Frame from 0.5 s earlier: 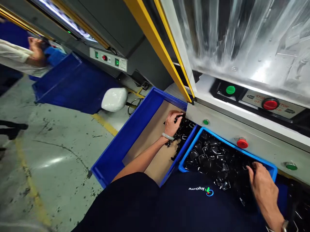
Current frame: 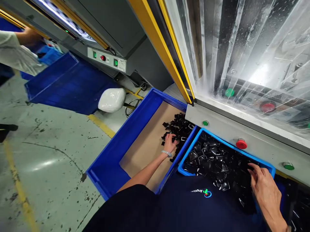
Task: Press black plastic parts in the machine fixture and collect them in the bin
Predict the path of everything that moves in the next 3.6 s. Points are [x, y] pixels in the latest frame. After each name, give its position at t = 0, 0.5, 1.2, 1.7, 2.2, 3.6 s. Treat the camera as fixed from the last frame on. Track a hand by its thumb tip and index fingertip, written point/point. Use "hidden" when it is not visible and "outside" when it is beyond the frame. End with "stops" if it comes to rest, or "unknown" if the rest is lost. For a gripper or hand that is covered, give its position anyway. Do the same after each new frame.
black plastic buckle part: [308, 37] [308, 37] [308, 37] outside hidden hidden
black plastic buckle part: [173, 138] [211, 131] [248, 125] [287, 38] outside hidden
left hand: [177, 140]/[175, 137] [207, 124]/[209, 128] [251, 126]/[254, 123] [296, 20]/[286, 28] [294, 48]/[295, 37] [181, 144]/[180, 141]
right hand: [250, 170]/[250, 165] [244, 156]/[244, 153] [255, 133]/[258, 134] outside outside [244, 176]/[244, 172]

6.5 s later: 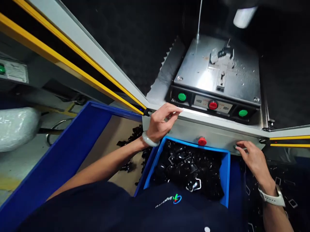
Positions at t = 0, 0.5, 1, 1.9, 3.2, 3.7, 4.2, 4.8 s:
black plastic buckle part: [224, 53] [224, 53] hidden hidden [232, 62] hidden hidden hidden
black plastic buckle part: hidden hidden [137, 145] [164, 139] [218, 46] [223, 53] stops
left hand: [178, 113]/[183, 112] [168, 130]/[172, 122] [139, 145]/[140, 143] [154, 139]/[161, 135] [217, 38]/[216, 44] [205, 75]/[208, 71] [166, 130]/[170, 123] [136, 149]/[140, 145]
right hand: [238, 146]/[237, 145] [239, 147]/[237, 146] [209, 165]/[208, 161] [202, 152]/[198, 149] [229, 60]/[234, 56] [244, 162]/[243, 152] [240, 146]/[239, 146] [206, 167]/[209, 162]

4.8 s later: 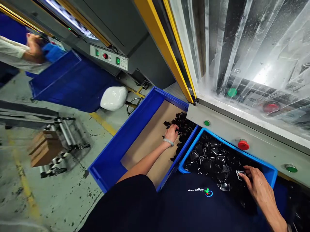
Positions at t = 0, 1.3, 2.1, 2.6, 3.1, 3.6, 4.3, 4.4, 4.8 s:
black plastic buckle part: hidden [232, 137] [248, 150] [290, 53] [305, 45] outside stops
left hand: [176, 131]/[180, 129] [229, 124]/[232, 134] [256, 143]/[247, 147] [292, 47]/[286, 51] unknown
right hand: [239, 173]/[242, 168] [257, 170]/[249, 171] [268, 152]/[255, 149] outside outside [295, 168]/[294, 169] [253, 173]/[255, 180] [256, 174]/[255, 180] [253, 172]/[254, 180]

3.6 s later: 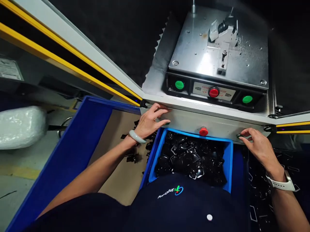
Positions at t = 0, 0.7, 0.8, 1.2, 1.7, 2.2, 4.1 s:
black plastic buckle part: hidden hidden hidden hidden [143, 134] [185, 135] [227, 2]
left hand: [170, 118]/[170, 113] [141, 132]/[145, 130] [146, 139]/[150, 137] [149, 140]/[151, 137] [140, 132]/[146, 131] [185, 130]/[194, 129] [221, 30]/[220, 22]
right hand: [241, 135]/[241, 135] [218, 151]/[222, 155] [220, 150]/[221, 155] [218, 149]/[221, 155] [210, 154]/[208, 148] [195, 136]/[195, 136] unknown

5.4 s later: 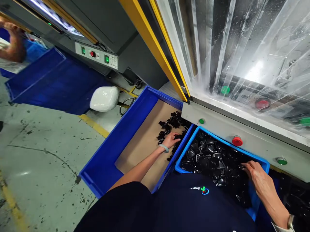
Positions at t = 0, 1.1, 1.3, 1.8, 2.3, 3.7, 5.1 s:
black plastic buckle part: [178, 137] [236, 145] [242, 135] [268, 52] outside hidden outside
black plastic buckle part: hidden hidden hidden hidden hidden [177, 135] [248, 119]
left hand: [183, 140]/[180, 137] [232, 142]/[226, 142] [241, 137]/[233, 133] [273, 45]/[268, 48] [307, 32]/[306, 17] [182, 126]/[181, 128] [254, 119]/[253, 115]
right hand: [245, 168]/[241, 166] [240, 161]/[234, 148] [255, 152]/[241, 142] [299, 20]/outside outside [242, 162]/[244, 163] [260, 117]/[257, 117]

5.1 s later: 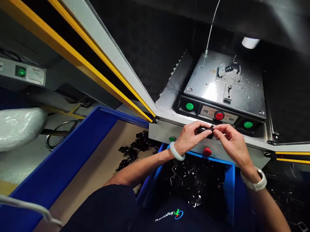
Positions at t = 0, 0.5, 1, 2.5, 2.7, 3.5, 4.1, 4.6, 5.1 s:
black plastic buckle part: [232, 68] [238, 66] hidden hidden hidden hidden hidden hidden hidden
black plastic buckle part: [208, 131] [219, 67] hidden hidden hidden hidden hidden [234, 66] hidden
black plastic buckle part: hidden hidden hidden hidden hidden [185, 150] [210, 142] [220, 75] [234, 66]
left hand: [212, 131]/[211, 128] [222, 59]/[219, 63] unknown
right hand: [216, 129]/[215, 128] [235, 68]/[241, 65] [258, 182]/[258, 166] [225, 173]/[222, 166] [215, 174]/[213, 173] [208, 164]/[209, 161] [213, 147]/[214, 146] [230, 58]/[244, 63] [262, 187]/[264, 166]

